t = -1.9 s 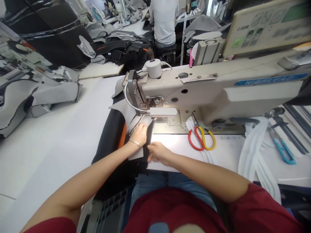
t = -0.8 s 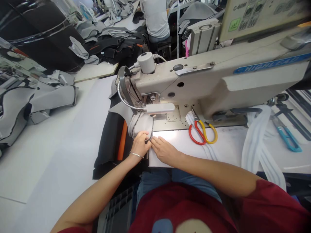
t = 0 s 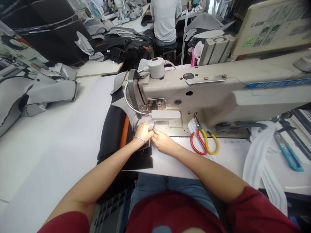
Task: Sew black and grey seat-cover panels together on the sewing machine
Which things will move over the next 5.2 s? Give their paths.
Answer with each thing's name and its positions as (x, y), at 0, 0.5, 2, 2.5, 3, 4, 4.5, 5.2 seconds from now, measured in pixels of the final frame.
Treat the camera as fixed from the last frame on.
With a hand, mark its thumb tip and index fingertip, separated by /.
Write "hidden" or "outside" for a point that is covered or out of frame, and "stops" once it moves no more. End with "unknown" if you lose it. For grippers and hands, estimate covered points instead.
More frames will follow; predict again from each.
black and grey seat cover with orange stripe: (123, 126) (121, 121) (117, 116) (118, 112) (116, 102) (85, 103) (60, 138) (12, 205)
left hand: (151, 131)/(151, 132) (152, 126)/(152, 128) (151, 133)/(153, 136) (148, 130)/(152, 132) (148, 119)/(149, 121) (148, 112)/(148, 111) unknown
right hand: (154, 140)/(152, 140) (153, 133)/(152, 132) (136, 151)/(135, 151) (138, 146)/(138, 141) (141, 135)/(140, 126) (141, 133)/(138, 131) (147, 135)/(139, 128) (131, 140)/(127, 135)

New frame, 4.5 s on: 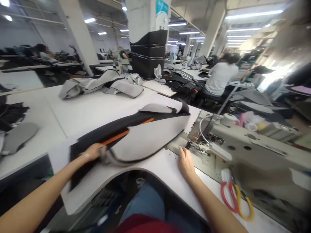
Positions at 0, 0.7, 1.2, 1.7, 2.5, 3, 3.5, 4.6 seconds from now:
black and grey seat cover with orange stripe: (159, 126) (125, 145) (150, 146) (157, 145) (158, 150) (161, 161) (161, 161) (154, 151)
long white fabric strip: (226, 176) (226, 176) (226, 176) (226, 176) (226, 176) (230, 216) (197, 195) (195, 195)
right hand: (184, 158)/(181, 148) (169, 153)/(166, 147) (178, 164)/(174, 158) (181, 164)/(177, 160) (201, 181)/(198, 182) (224, 209)/(225, 216) (203, 199)/(198, 192) (190, 160)/(188, 158)

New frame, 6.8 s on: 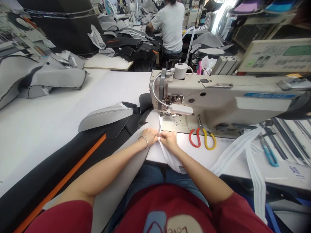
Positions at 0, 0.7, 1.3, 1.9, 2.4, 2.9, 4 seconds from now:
black and grey seat cover with orange stripe: (100, 146) (104, 140) (108, 137) (91, 152) (91, 158) (108, 152) (109, 143)
long white fabric strip: (170, 155) (174, 156) (178, 153) (199, 140) (213, 178) (193, 189) (261, 171)
left hand: (157, 136)/(158, 136) (158, 134)/(158, 135) (160, 124)/(161, 124) (170, 154)/(166, 155) (157, 158)/(154, 162) (140, 151)/(130, 134) (130, 117)/(129, 110)
right hand: (162, 138)/(158, 138) (161, 130)/(159, 132) (163, 122)/(160, 121) (239, 135)/(234, 134) unknown

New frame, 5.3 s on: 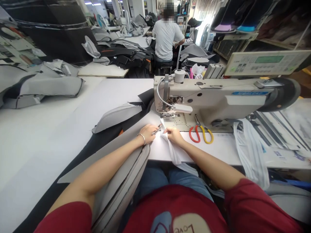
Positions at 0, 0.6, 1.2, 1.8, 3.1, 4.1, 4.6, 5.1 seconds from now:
black and grey seat cover with orange stripe: (117, 139) (120, 141) (120, 143) (125, 143) (128, 151) (131, 125) (123, 126) (122, 122)
long white fabric strip: (174, 154) (174, 154) (172, 151) (174, 153) (174, 154) (164, 129) stops
left hand: (154, 135)/(158, 134) (157, 137)/(160, 136) (159, 138)/(162, 134) (160, 137)/(162, 135) (151, 131)/(151, 127) (139, 101)/(138, 103) (156, 134)/(157, 126) (146, 125)/(151, 123)
right hand: (166, 135)/(164, 134) (163, 135)/(161, 136) (166, 129)/(163, 129) (164, 131)/(160, 131) (157, 133)/(155, 137) (153, 124)/(152, 125) unknown

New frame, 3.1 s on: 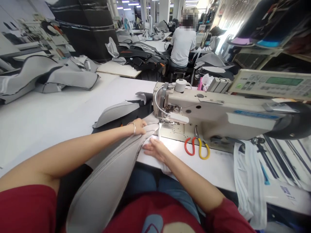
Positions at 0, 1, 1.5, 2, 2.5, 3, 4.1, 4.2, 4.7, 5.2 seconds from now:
black and grey seat cover with orange stripe: (119, 149) (129, 124) (119, 124) (120, 121) (122, 121) (122, 123) (121, 137) (122, 137) (122, 137) (124, 135)
long white fabric strip: (163, 162) (160, 135) (160, 135) (160, 135) (160, 135) (160, 135) (164, 159) stops
left hand: (145, 133)/(147, 130) (141, 102)/(140, 104) (149, 138)/(152, 130) (142, 127)/(148, 126) (146, 125)/(150, 128) (149, 130)/(151, 132) (152, 140)/(155, 141) stops
right hand: (150, 137)/(148, 140) (149, 127)/(149, 128) unknown

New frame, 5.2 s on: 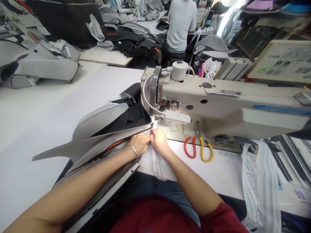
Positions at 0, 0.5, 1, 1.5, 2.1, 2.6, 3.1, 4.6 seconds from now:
black and grey seat cover with orange stripe: (109, 139) (112, 137) (110, 138) (108, 139) (113, 135) (113, 130) hidden (115, 129)
long white fabric strip: (159, 162) (158, 159) (159, 159) (157, 158) (157, 157) (160, 156) hidden (165, 166)
scissors with red and yellow handles: (198, 144) (198, 144) (198, 144) (198, 144) (198, 144) (198, 144) (197, 141) (179, 154)
left hand: (145, 143)/(150, 143) (147, 136)/(152, 134) (147, 136)/(153, 134) (150, 138)/(153, 136) (152, 129)/(154, 130) (158, 128)/(153, 130) unknown
right hand: (152, 134)/(150, 132) (157, 127)/(153, 125) (157, 137)/(155, 137) (156, 134)/(154, 131) (156, 130)/(152, 125) (172, 133)/(170, 132) (198, 147)/(203, 136) (177, 160)/(182, 144)

